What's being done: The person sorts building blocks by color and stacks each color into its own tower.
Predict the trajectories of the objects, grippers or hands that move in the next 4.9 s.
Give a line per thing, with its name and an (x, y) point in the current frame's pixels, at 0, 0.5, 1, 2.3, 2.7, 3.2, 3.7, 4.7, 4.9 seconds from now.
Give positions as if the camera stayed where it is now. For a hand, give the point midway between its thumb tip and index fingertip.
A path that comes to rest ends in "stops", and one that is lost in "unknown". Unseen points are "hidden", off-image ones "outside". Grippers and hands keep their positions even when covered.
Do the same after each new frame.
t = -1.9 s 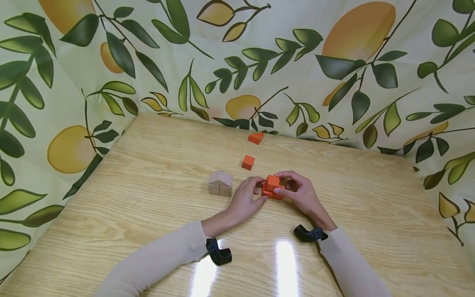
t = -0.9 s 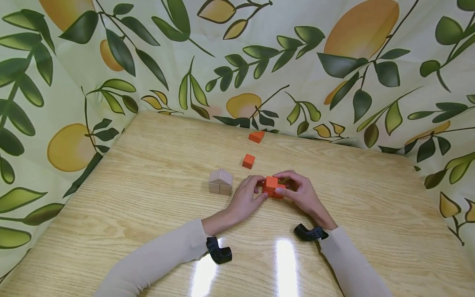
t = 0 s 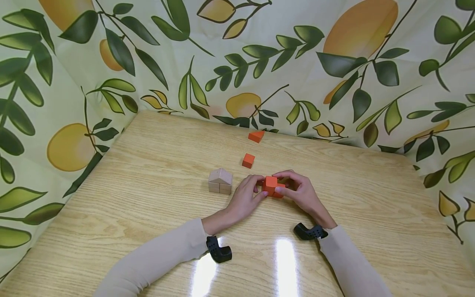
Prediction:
right hand: (278, 184) (278, 184) (277, 184) (286, 174) (287, 173) (288, 170) (281, 162) (260, 158) (255, 159)

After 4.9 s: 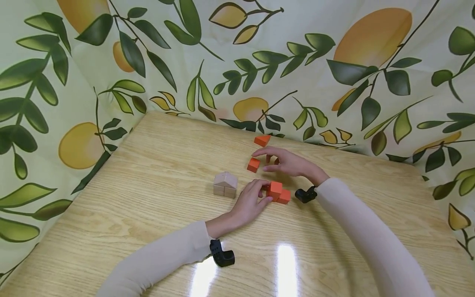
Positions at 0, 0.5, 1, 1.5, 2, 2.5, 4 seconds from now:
orange cube block: (253, 165) (255, 168) (263, 168) (273, 171) (280, 174) (286, 176) (290, 184)
right hand: (261, 164) (258, 167) (263, 168) (273, 171) (281, 175) (290, 176) (295, 185)

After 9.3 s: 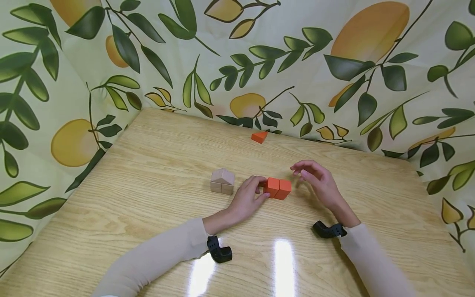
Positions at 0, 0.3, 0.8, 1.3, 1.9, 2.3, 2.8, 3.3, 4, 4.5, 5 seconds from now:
orange triangular block: (260, 137) (260, 137) (260, 137) (260, 137) (260, 137) (260, 137) (259, 140) (262, 144) (270, 155) (277, 164) (286, 173)
right hand: (302, 169) (300, 163) (282, 161) (276, 153) (268, 149) (266, 142) (264, 140) (260, 145) (270, 156) (278, 165) (288, 175)

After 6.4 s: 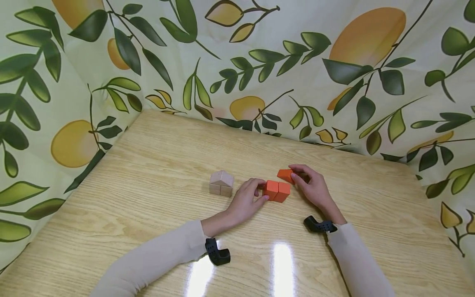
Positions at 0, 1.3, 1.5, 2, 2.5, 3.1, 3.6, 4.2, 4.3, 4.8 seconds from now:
orange triangular block: (286, 175) (287, 175) (288, 173) (289, 172) (286, 175) (279, 182) stops
right hand: (294, 172) (294, 174) (295, 174) (296, 172) (293, 176) (286, 183) (285, 185) stops

